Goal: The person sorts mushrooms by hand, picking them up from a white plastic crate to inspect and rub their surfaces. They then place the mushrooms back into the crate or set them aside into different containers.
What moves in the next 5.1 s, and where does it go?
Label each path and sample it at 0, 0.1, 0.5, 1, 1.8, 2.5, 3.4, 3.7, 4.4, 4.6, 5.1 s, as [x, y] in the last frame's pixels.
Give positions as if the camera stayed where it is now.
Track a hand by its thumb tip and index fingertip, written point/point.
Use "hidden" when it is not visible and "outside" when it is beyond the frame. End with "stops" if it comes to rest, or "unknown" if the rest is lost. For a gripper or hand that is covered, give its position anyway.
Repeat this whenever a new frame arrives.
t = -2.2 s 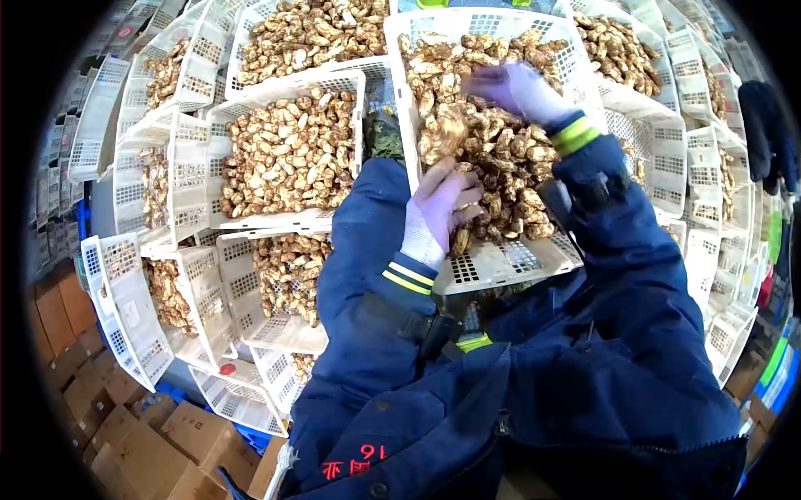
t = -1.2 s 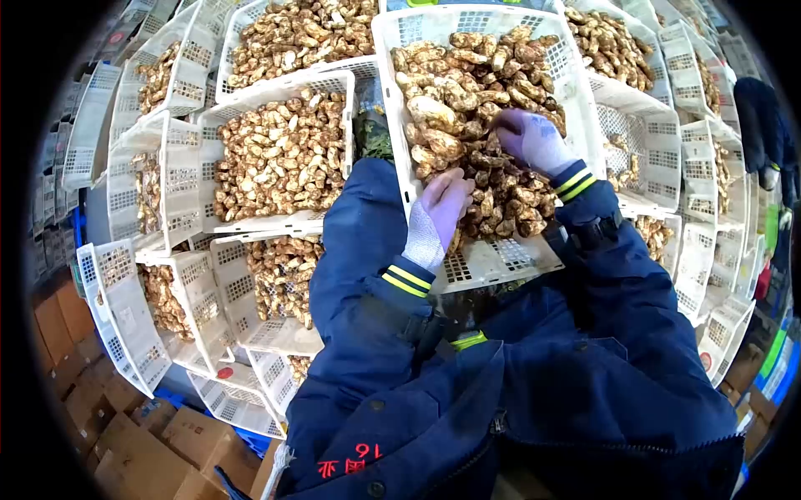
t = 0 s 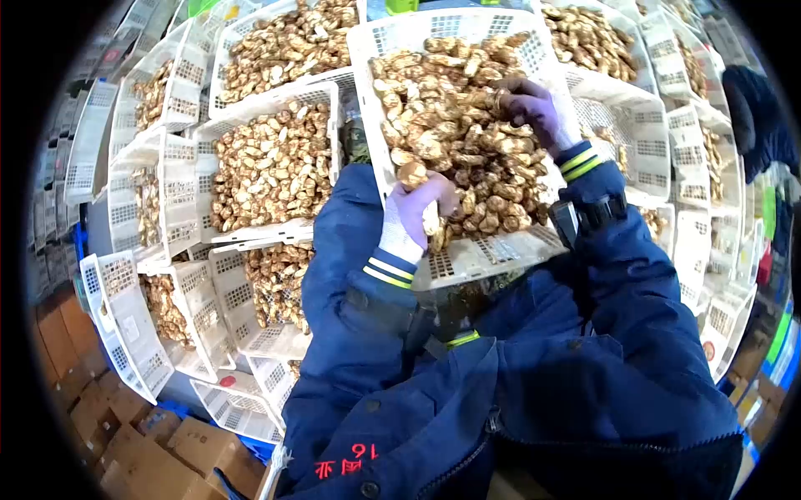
large matsutake mushroom with thick white stem: [423, 200] [433, 216] [466, 322] [422, 367] [503, 359] [527, 373] [530, 366] [532, 426] [522, 413] [525, 419] [529, 422]
brown-capped matsutake mushroom: [498, 100] [490, 151] [508, 249] [551, 352] [745, 218] hidden hidden hidden hidden hidden hidden
left hand: [443, 183]/[444, 179] [434, 177]/[456, 169] [498, 315]/[501, 280] [437, 360]/[447, 321] [505, 366]/[514, 319] [486, 389]/[503, 347] [498, 429]/[494, 414] [533, 444]/[549, 390] [505, 417]/[516, 376] [497, 415]/[503, 374] [502, 425]/[511, 379]
right hand: [507, 97]/[497, 86] [533, 132]/[504, 126] [554, 236]/[520, 220] [570, 352]/[536, 343] [743, 227]/[734, 202] [563, 396]/[538, 347] [541, 367]/[521, 355] [551, 407]/[531, 411] [548, 409]/[511, 417] [557, 422]/[506, 436] [562, 413]/[525, 442]

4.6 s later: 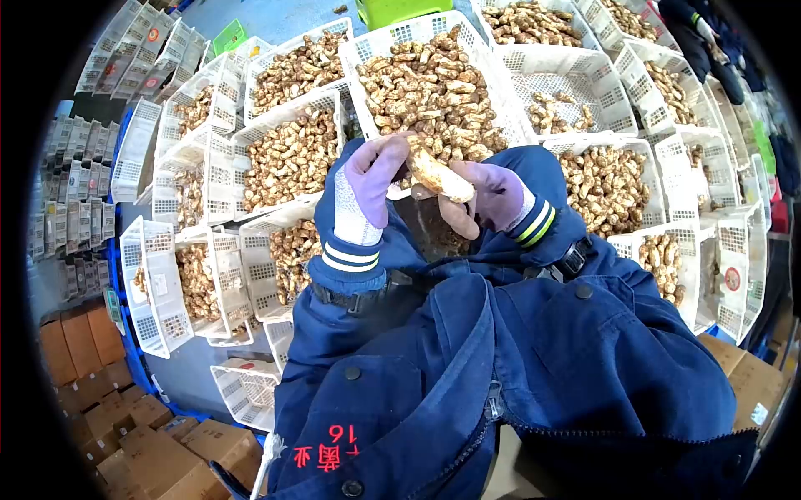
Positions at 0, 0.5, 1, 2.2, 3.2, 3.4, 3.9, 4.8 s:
large matsutake mushroom with thick white stem: [437, 174] [439, 171] [436, 168] [423, 164] [426, 146] [431, 142] [428, 153] [424, 155]
left hand: [396, 144]/[408, 138] [395, 139]/[411, 136] [402, 148]/[411, 131] [397, 147]/[407, 118] [416, 169]/[401, 128] [412, 162]/[396, 125] [401, 169]/[394, 128] [361, 155]/[385, 142]
right hand: [463, 166]/[427, 196] [468, 162]/[444, 196] [463, 160]/[439, 194] [448, 173]/[427, 159] [463, 147]/[446, 123] [466, 148]/[451, 119] [463, 167]/[455, 134] [458, 167]/[447, 130]

